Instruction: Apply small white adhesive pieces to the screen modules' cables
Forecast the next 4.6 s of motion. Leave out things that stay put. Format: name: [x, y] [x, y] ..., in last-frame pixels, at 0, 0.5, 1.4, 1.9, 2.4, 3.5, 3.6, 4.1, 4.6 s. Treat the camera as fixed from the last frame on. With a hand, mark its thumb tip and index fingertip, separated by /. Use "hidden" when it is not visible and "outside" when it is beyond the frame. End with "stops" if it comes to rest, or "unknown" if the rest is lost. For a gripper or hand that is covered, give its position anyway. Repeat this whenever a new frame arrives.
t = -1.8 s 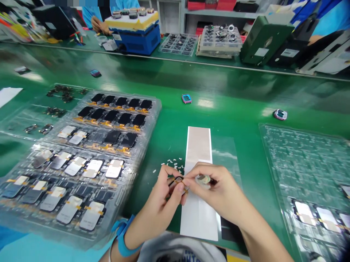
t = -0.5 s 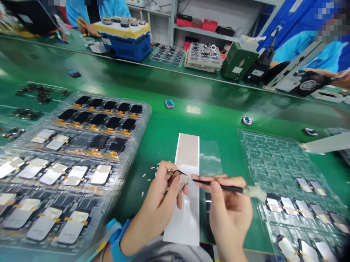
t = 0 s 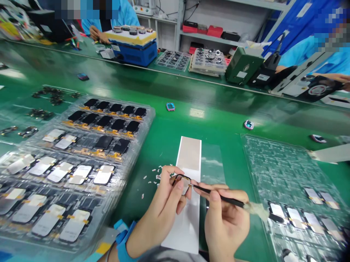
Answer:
black tweezers with taped grip: [236, 203] [237, 204] [225, 207] [227, 207] [228, 207] [190, 213] [190, 215] [198, 177] [204, 184]
screen module with orange cable: [183, 184] [182, 184] [63, 154] [81, 144] stops
screen module with orange cable: [104, 143] [104, 143] [104, 143] [104, 143] [104, 140] [171, 190] stops
left hand: [180, 178]/[185, 178] [179, 178]/[183, 179] [83, 147]/[86, 149] [78, 121]/[77, 125] [93, 141]/[108, 136] [181, 187]/[183, 188] [180, 186]/[183, 187] [172, 186]/[173, 189] [178, 190]/[175, 192]
right hand: [214, 190]/[220, 195] [212, 192]/[219, 196] [217, 197]/[228, 200] unknown

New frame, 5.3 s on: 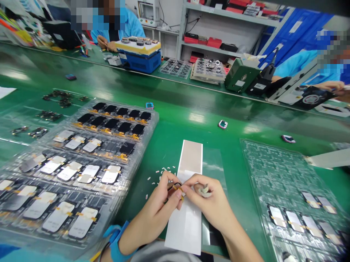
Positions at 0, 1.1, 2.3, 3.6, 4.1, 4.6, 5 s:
black tweezers with taped grip: [203, 190] [208, 165] [246, 200] [234, 198] [243, 204] [240, 209] [241, 210]
screen module with orange cable: [175, 189] [186, 192] [182, 188] [185, 190] [180, 186] [100, 151] [102, 150]
left hand: [179, 188]/[179, 191] [185, 195]/[191, 194] [182, 179]/[184, 181] [184, 182]/[186, 184] [185, 179]/[181, 184] [114, 144]/[108, 150] [126, 146]/[114, 147]
right hand: [181, 186]/[183, 193] [196, 164]/[197, 165] [220, 193]/[227, 195] [212, 190]/[216, 193] [220, 193]/[227, 196] [214, 196]/[226, 201] [212, 196]/[224, 200]

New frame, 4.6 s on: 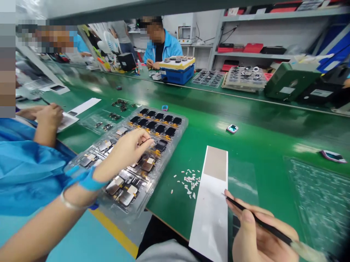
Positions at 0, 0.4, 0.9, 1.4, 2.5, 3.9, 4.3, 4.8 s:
black tweezers with taped grip: [276, 233] [279, 235] [283, 234] [247, 215] [216, 215] [230, 202] [230, 199] [270, 189]
screen module with orange cable: [160, 146] [160, 146] [161, 143] [202, 194] [203, 193] [202, 195] [202, 195] hidden
left hand: [154, 141]/[149, 145] [161, 144]/[152, 143] [155, 148]/[163, 146] [206, 195]/[204, 195] [209, 194]/[211, 197] [208, 192]/[205, 199] [208, 196]/[204, 199] [217, 200]/[224, 204]
right hand: [243, 209]/[258, 218] [240, 209]/[256, 216] [251, 210]/[261, 215] [230, 197]/[227, 189] [217, 196]/[209, 190] [210, 197]/[211, 205] [209, 194]/[208, 201] [255, 183]/[247, 185]

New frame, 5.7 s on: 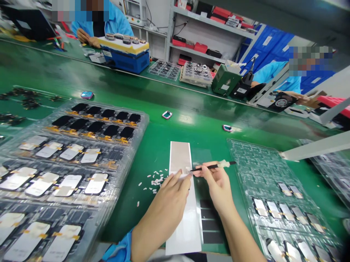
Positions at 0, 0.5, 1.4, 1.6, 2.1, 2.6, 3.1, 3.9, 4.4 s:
black tweezers with taped grip: [213, 166] [236, 199] [232, 202] [231, 201] [226, 198] [230, 201] [224, 197] [220, 193] [220, 193]
small pale adhesive piece: [187, 171] [190, 184] [187, 186] [187, 186] [183, 189] [183, 186] [183, 188] hidden hidden
left hand: [186, 191]/[195, 180] [181, 178]/[184, 183] [181, 180]/[185, 182] [182, 180]/[185, 183] [186, 189]/[184, 181] [183, 187]/[181, 181] [183, 189]/[182, 183] [183, 182]/[187, 188] [183, 183]/[187, 188]
right hand: [204, 164]/[205, 165] [219, 191]/[221, 193] [212, 193]/[216, 195] [212, 193]/[217, 196] [209, 192]/[212, 195] [212, 194]/[216, 195] [205, 191]/[208, 192] [204, 189]/[207, 189] [205, 189]/[207, 189]

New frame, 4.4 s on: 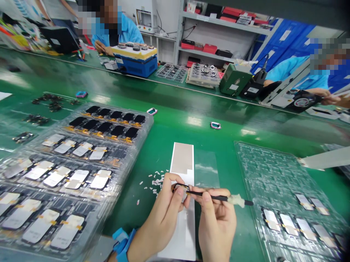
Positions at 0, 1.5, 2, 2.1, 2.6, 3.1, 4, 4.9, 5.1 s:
black tweezers with taped grip: [220, 198] [237, 208] [235, 205] [235, 204] [233, 200] [229, 215] [188, 232] [198, 201] [209, 202]
screen module with orange cable: [181, 192] hidden [115, 156] stops
screen module with orange cable: [78, 122] [78, 122] [78, 122] [78, 121] [80, 121] [113, 185] [167, 196] [164, 195] [169, 200]
left hand: [180, 184]/[185, 190] [147, 204]/[158, 203] [114, 141]/[112, 139] [96, 129]/[92, 130] [83, 120]/[79, 114] [114, 181]/[130, 161] [175, 194]/[176, 197] [170, 191]/[170, 196] [174, 198]/[172, 198]
right hand: [204, 193]/[206, 194] [218, 196]/[224, 199] unknown

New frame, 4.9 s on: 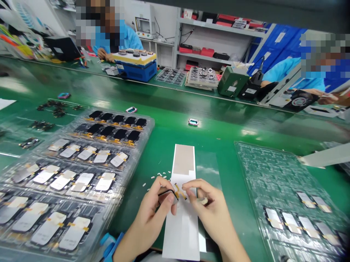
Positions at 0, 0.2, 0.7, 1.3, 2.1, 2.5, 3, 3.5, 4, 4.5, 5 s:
black tweezers with taped grip: [200, 200] [211, 201] [207, 200] [203, 200] [198, 203] [196, 205] [197, 217] [185, 233] [207, 218] [207, 205] [208, 201]
screen module with orange cable: [167, 195] [172, 200] [174, 201] [173, 200] [173, 197] [173, 196] [167, 193] [167, 198] [168, 197] [169, 201] [171, 201]
left hand: [172, 191]/[173, 197] [177, 198]/[175, 199] [178, 200]/[176, 199] [177, 198]/[176, 200] [176, 195]/[176, 198] [175, 189]/[174, 193] [167, 183]/[167, 189] [171, 187]/[171, 193] [172, 190]/[174, 196] [179, 202]/[177, 202] [178, 200]/[178, 200]
right hand: [187, 189]/[183, 191] [184, 193]/[182, 196] [183, 197]/[182, 204] [179, 196]/[181, 204] [180, 195]/[182, 204] [184, 194]/[181, 190] [189, 191]/[183, 186] [183, 206]/[173, 204] [190, 195]/[188, 201] [180, 201]/[180, 206] [180, 201]/[183, 206]

